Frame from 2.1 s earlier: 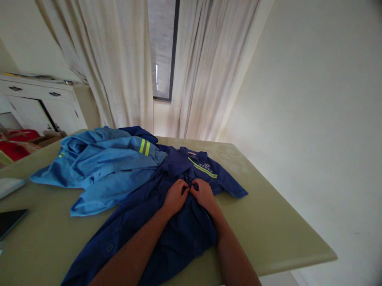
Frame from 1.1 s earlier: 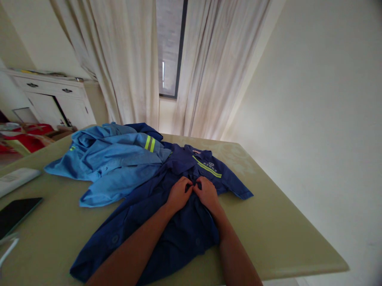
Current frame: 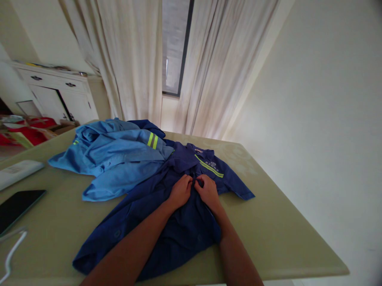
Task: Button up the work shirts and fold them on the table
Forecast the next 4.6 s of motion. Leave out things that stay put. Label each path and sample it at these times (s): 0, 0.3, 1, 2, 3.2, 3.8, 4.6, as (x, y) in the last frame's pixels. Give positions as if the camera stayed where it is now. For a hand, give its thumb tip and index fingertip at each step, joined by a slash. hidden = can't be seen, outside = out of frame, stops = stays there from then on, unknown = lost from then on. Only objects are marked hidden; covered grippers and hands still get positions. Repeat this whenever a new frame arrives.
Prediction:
left hand: (190, 182)/(193, 184) (188, 179)/(190, 179) (180, 176)/(184, 169) (185, 176)/(185, 170) (190, 176)/(191, 172) (190, 174)/(191, 173) (190, 175)/(194, 175)
right hand: (197, 182)/(196, 181) (208, 174)/(207, 175) (192, 184)/(192, 184) (197, 178)/(195, 176) (193, 178)/(192, 178) (193, 177)/(192, 178) (193, 178)/(190, 181)

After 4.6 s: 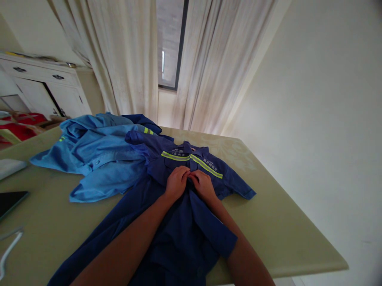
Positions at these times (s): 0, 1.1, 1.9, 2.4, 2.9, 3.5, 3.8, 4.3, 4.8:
navy short-sleeved work shirt with yellow chest stripe: (182, 199) (181, 191) (168, 203) (193, 171) (192, 186) (193, 192) (197, 195) (196, 207) (192, 219)
left hand: (188, 172)/(191, 172) (182, 165)/(182, 156) (99, 223)/(105, 217) (181, 208)/(179, 182) (151, 216)/(157, 211) (153, 236)/(162, 227) (161, 237)/(172, 220) (114, 261)/(126, 229) outside
right hand: (190, 175)/(188, 178) (198, 177)/(199, 171) (203, 256)/(206, 216) (219, 184)/(223, 178) (232, 241)/(236, 226) (231, 253)/(227, 232) (280, 261)/(266, 234) (280, 285)/(270, 245) outside/(266, 285)

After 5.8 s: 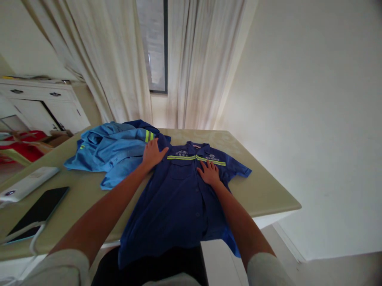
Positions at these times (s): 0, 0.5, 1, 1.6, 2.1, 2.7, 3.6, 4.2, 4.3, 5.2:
navy short-sleeved work shirt with yellow chest stripe: (186, 191) (180, 185) (177, 180) (180, 178) stops
right hand: (198, 167)/(202, 160) (189, 164)/(191, 158) (182, 153)/(182, 153) (183, 157)/(182, 158) (182, 159)/(181, 160) (182, 159)/(181, 160) (182, 159)/(181, 159) (183, 158)/(182, 160) (182, 158)/(182, 160) (188, 174)/(188, 173)

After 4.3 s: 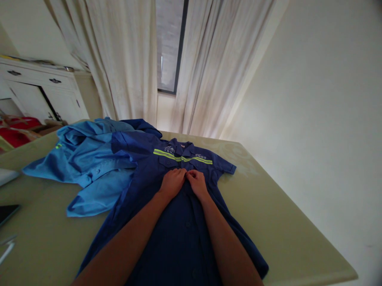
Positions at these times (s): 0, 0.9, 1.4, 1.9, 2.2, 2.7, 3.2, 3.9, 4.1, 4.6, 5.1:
left hand: (183, 176)/(185, 175) (183, 179)/(182, 182) (184, 198)/(185, 198) (186, 195)/(188, 196) (185, 195)/(187, 196) (185, 193)/(186, 193) (186, 193)/(186, 193) (187, 196)/(188, 197) (186, 196)/(188, 196) (186, 196)/(187, 198) (185, 198)/(187, 195)
right hand: (187, 174)/(185, 176) (193, 198)/(192, 196) (197, 191)/(195, 192) (191, 196)/(190, 194) (191, 196)/(189, 196) (191, 196)/(190, 195) (194, 191)/(194, 195) (192, 197)/(191, 197) (194, 193)/(192, 197) (192, 195)/(189, 195) (190, 200)/(188, 197)

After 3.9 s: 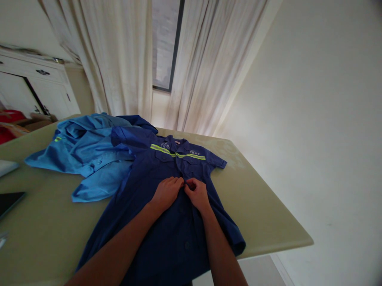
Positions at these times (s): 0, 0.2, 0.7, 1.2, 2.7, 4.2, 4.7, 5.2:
left hand: (181, 185)/(182, 186) (181, 184)/(182, 185) (180, 185)/(181, 187) (180, 186)/(181, 184) (181, 182)/(181, 180) (181, 188)/(185, 184) (179, 184)/(182, 182) (177, 195)/(181, 194)
right hand: (186, 185)/(184, 185) (188, 182)/(185, 186) (186, 184)/(183, 184) (184, 188)/(182, 186) (184, 185)/(183, 187) (184, 184)/(184, 185) (185, 183)/(185, 184) (189, 212)/(185, 213)

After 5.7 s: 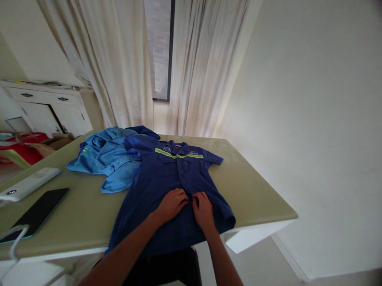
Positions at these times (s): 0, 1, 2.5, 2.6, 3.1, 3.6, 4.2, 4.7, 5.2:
left hand: (186, 202)/(189, 202) (186, 197)/(188, 199) (183, 195)/(184, 194) (183, 195)/(184, 194) (185, 197)/(185, 185) (184, 201)/(185, 202) (180, 195)/(184, 193) (195, 233)/(197, 218) (193, 246)/(198, 232)
right hand: (196, 199)/(191, 198) (191, 196)/(191, 197) (187, 198)/(187, 199) (188, 198)/(187, 200) (190, 196)/(190, 198) (187, 199)/(187, 201) (191, 215)/(190, 211) (204, 213)/(202, 212) (198, 223)/(195, 224)

